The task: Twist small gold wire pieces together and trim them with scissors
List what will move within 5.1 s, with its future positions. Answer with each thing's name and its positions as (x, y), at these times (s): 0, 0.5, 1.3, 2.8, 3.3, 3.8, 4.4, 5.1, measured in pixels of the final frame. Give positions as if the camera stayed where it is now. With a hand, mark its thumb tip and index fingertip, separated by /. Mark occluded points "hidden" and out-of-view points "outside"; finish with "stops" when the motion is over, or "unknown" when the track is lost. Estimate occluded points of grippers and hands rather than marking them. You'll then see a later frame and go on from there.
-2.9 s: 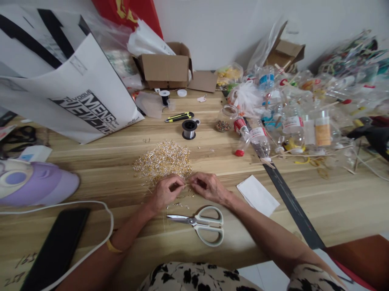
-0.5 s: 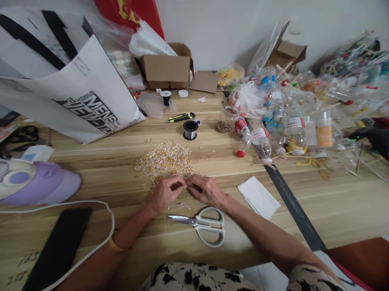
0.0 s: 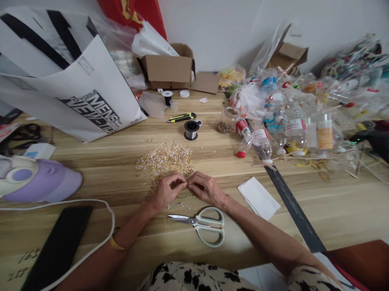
left hand: (186, 183)/(186, 186) (183, 182)/(185, 184) (183, 188)/(181, 193) (179, 192)/(178, 197) (186, 195)/(183, 201) (186, 184)/(185, 186) (188, 182)/(186, 182) (187, 181)/(187, 181)

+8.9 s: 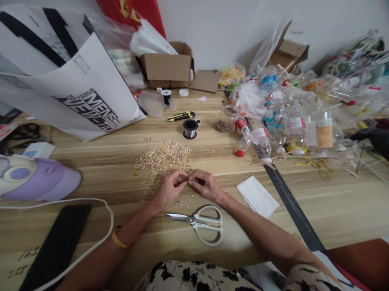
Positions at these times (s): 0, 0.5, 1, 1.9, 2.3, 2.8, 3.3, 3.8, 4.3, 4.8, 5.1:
right hand: (188, 183)/(188, 184) (188, 183)/(188, 185) (195, 177)/(190, 171) (188, 184)/(187, 186) (188, 183)/(186, 186) (189, 183)/(187, 184) (191, 181)/(189, 182) (192, 181)/(188, 177) (189, 183)/(183, 180) (189, 182)/(188, 184) (189, 182)/(188, 184)

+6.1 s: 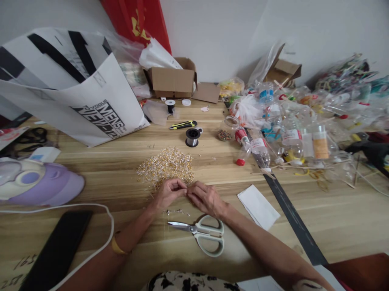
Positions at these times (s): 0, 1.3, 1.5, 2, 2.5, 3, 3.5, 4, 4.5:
right hand: (190, 196)/(188, 195) (188, 192)/(190, 190) (188, 192)/(190, 189) (190, 188)/(189, 185) (190, 188)/(189, 189) stops

